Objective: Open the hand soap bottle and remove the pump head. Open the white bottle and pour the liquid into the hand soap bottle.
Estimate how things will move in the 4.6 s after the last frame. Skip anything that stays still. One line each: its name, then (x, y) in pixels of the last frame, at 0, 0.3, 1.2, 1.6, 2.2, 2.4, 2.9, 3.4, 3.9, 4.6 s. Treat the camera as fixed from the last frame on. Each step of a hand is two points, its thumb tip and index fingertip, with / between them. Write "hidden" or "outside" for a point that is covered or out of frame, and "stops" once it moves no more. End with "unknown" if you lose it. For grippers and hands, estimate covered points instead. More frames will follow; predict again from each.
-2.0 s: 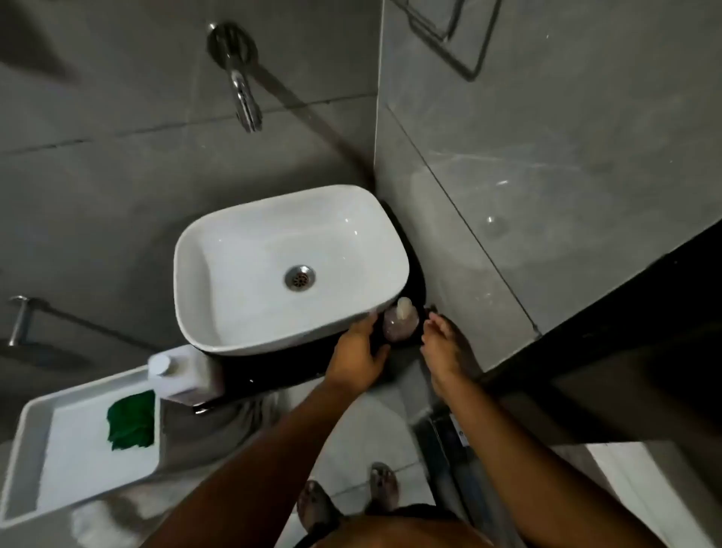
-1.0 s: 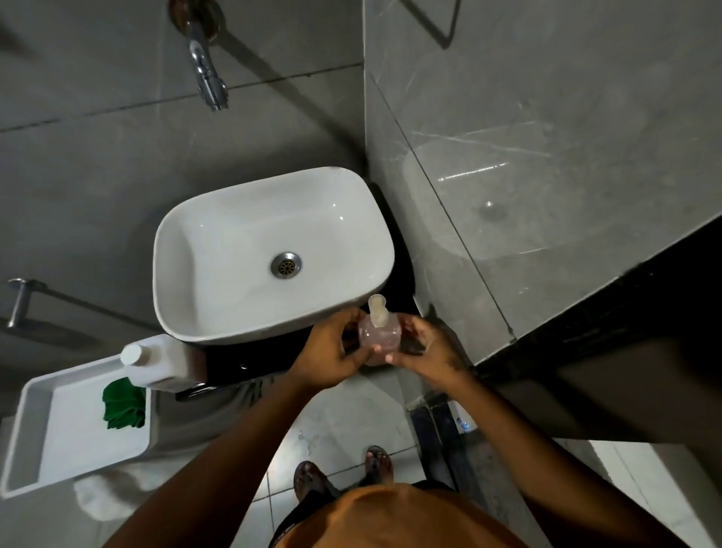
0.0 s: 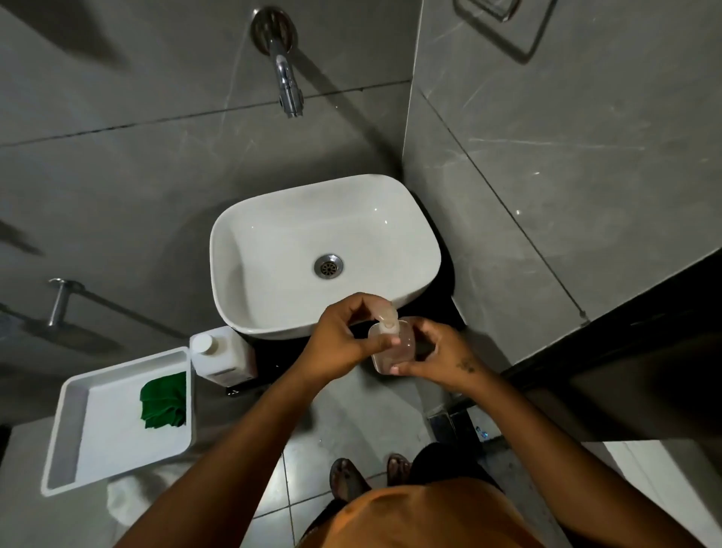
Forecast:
pink translucent hand soap bottle: (393, 349) (389, 353) (418, 341) (423, 340) (427, 334) (426, 329) (432, 314) (438, 310) (432, 310) (432, 310)
pump head with dip tube: (387, 316) (380, 321) (310, 358) (318, 351) (321, 342) stops
left hand: (390, 341)/(386, 310) (386, 344)/(383, 313) (321, 361)/(318, 355) (309, 354)/(305, 371) (327, 336)/(327, 348) (335, 332)/(337, 354) (414, 332)/(422, 310) (423, 327)/(420, 313) (372, 376)/(359, 364) (219, 384)/(193, 340)
right hand: (389, 369)/(394, 323) (385, 373)/(389, 326) (419, 368)/(416, 325) (428, 361)/(424, 323) (432, 359)/(428, 321) (430, 355)/(427, 318) (433, 338)/(434, 301) (445, 327)/(443, 292) (430, 365)/(437, 351) (228, 356)/(238, 363)

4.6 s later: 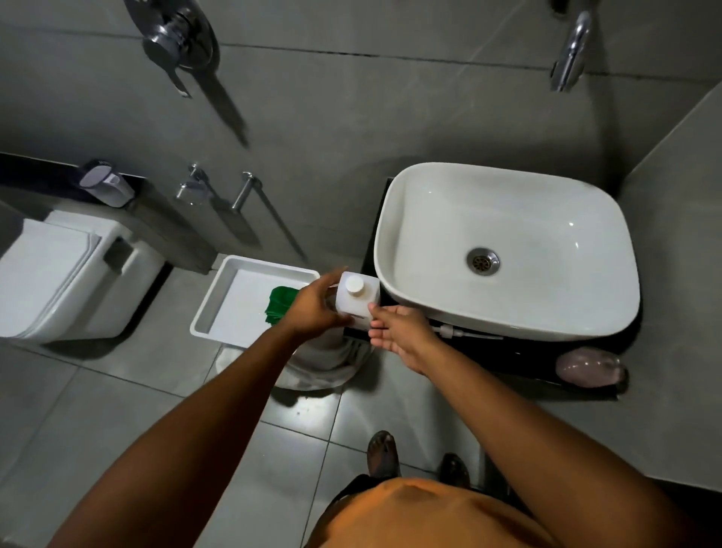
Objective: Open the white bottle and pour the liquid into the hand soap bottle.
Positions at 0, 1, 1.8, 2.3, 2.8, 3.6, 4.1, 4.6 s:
pink translucent hand soap bottle: (588, 368) (588, 368) (588, 368) (588, 368) (588, 368) (588, 368) (600, 365) (573, 362)
white rectangular bottle: (358, 301) (380, 332) (379, 331) (375, 332) (344, 348) (377, 349) (419, 349) (473, 308)
small white screw cap: (355, 285) (392, 314) (390, 317) (395, 301) (407, 330) stops
left hand: (348, 325)/(342, 275) (386, 351)/(378, 301) (381, 352)/(376, 301) (374, 356)/(368, 307) (343, 375)/(336, 330) (377, 378)/(372, 326) (417, 381)/(420, 326) (476, 343)/(486, 277)
right hand: (368, 306)/(372, 316) (390, 329)/(376, 306) (399, 329)/(369, 307) (393, 311)/(390, 298) (400, 340)/(409, 346) (533, 372)/(557, 387) (563, 359)/(601, 368) (537, 378)/(585, 340)

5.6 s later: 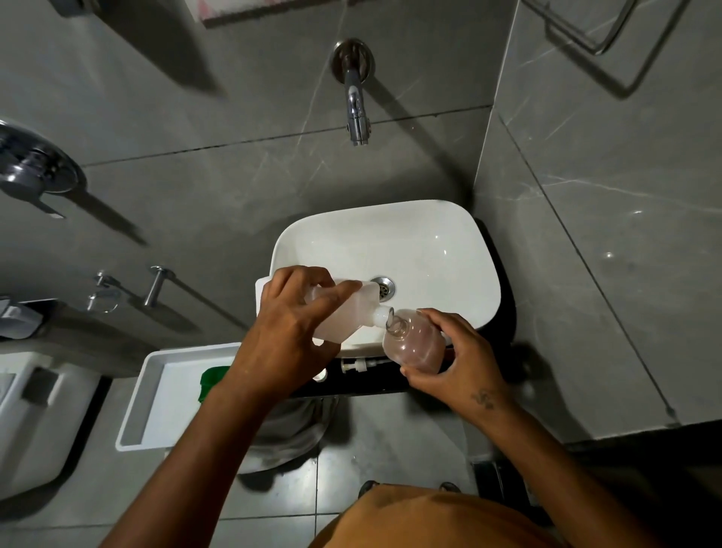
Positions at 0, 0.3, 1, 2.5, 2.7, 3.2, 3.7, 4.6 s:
white rectangular bottle: (328, 310) (328, 305) (318, 299) (309, 294) (309, 295) (311, 296) (311, 297) (335, 319)
left hand: (327, 336)/(354, 277) (327, 333)/(353, 275) (325, 331)/(350, 277) (317, 330)/(348, 276) (317, 330)/(349, 277) (319, 328)/(349, 278) (320, 330)/(351, 277) (342, 346)/(351, 283)

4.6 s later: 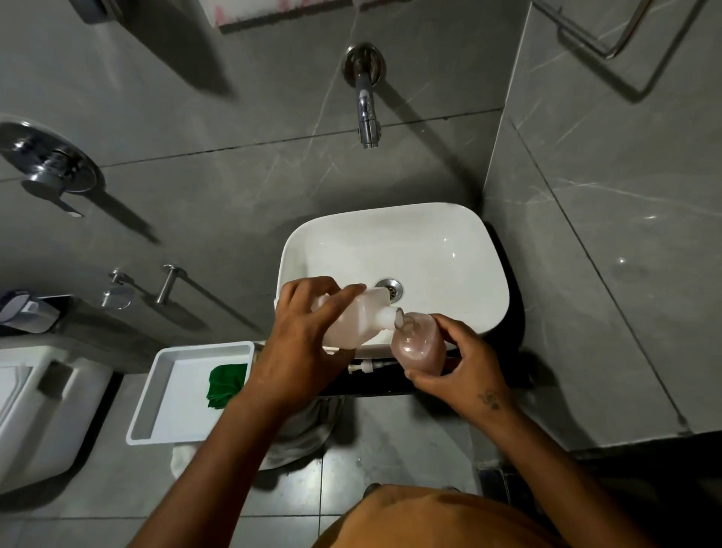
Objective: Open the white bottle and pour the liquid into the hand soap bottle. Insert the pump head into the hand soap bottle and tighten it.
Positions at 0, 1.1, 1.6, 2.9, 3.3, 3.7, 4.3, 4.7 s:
pink translucent hand soap bottle: (419, 343) (440, 363) (452, 362) (449, 365) (437, 371) (444, 357) (442, 352) (440, 351)
pump head with dip tube: (364, 366) (364, 366) (364, 366) (362, 328) (420, 343) (429, 323) (433, 316) (431, 310)
white rectangular bottle: (343, 318) (260, 370) (276, 361) stops
left hand: (349, 346)/(358, 284) (260, 390)/(258, 353) (280, 388)/(243, 366) (361, 336)/(371, 315) (420, 348)/(428, 345) (436, 351)/(439, 308) (440, 342)/(444, 316) (452, 331)/(430, 317)
right hand: (407, 375)/(419, 322) (433, 398)/(441, 347) (440, 402)/(448, 346) (440, 394)/(452, 339) (426, 397)/(438, 343) (430, 385)/(443, 332) (430, 378)/(442, 326) (425, 376)/(440, 322)

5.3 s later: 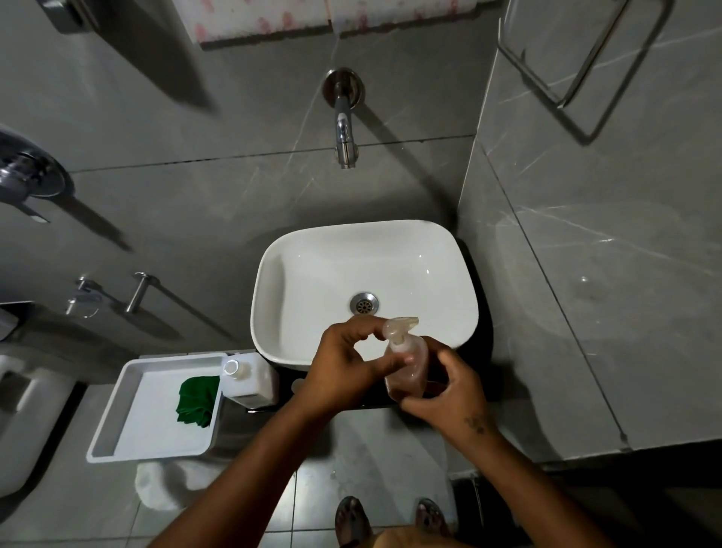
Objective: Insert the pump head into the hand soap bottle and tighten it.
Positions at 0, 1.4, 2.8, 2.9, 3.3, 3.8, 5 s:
pink translucent hand soap bottle: (407, 368) (403, 371) (392, 366) (393, 365) (391, 366) (414, 350) (455, 377)
pump head with dip tube: (399, 331) (396, 335) (390, 325) (387, 328) (386, 332) (425, 317) (468, 366)
left hand: (409, 354)/(405, 333) (404, 361)/(404, 338) (393, 350)/(392, 325) (391, 355)/(394, 325) (388, 353)/(381, 333) (377, 355)/(388, 350) (444, 376)/(456, 368)
right hand: (395, 397)/(407, 343) (385, 397)/(403, 345) (372, 391)/(395, 337) (371, 389)/(396, 334) (372, 392)/(395, 336) (389, 372)/(423, 334) (470, 380)/(470, 368)

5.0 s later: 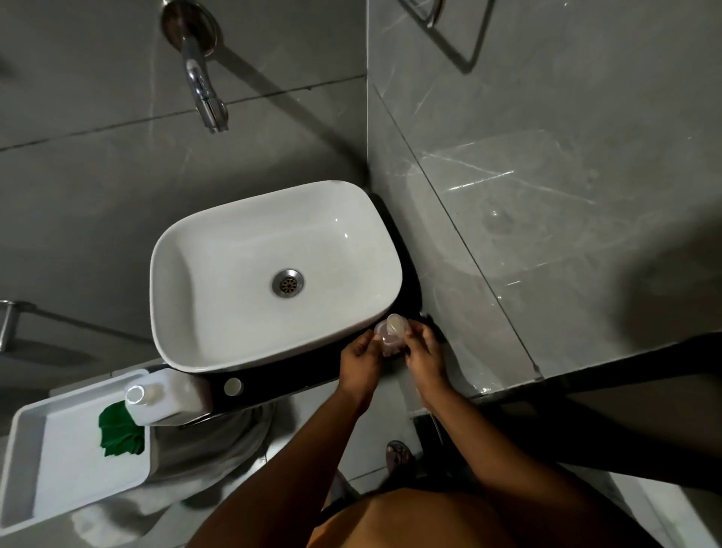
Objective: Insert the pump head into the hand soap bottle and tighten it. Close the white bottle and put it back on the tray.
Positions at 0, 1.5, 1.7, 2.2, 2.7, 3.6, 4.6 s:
white rectangular bottle: (171, 398) (170, 399) (191, 406) (252, 388) (268, 376) (279, 370) (273, 371)
small white screw cap: (233, 386) (219, 399) (232, 395) (261, 372) (269, 360) (282, 353) (283, 338)
left hand: (379, 339)/(390, 328) (178, 426)/(154, 389) (195, 438)/(170, 393) (257, 417)/(232, 369) (280, 400)/(246, 351) (292, 396)/(258, 349) (287, 393)/(252, 346)
right hand: (405, 336)/(403, 324) (220, 412)/(225, 397) (241, 408)/(227, 375) (281, 371)/(254, 364) (251, 349)/(288, 350) (282, 372)/(282, 331) (279, 312)/(286, 326)

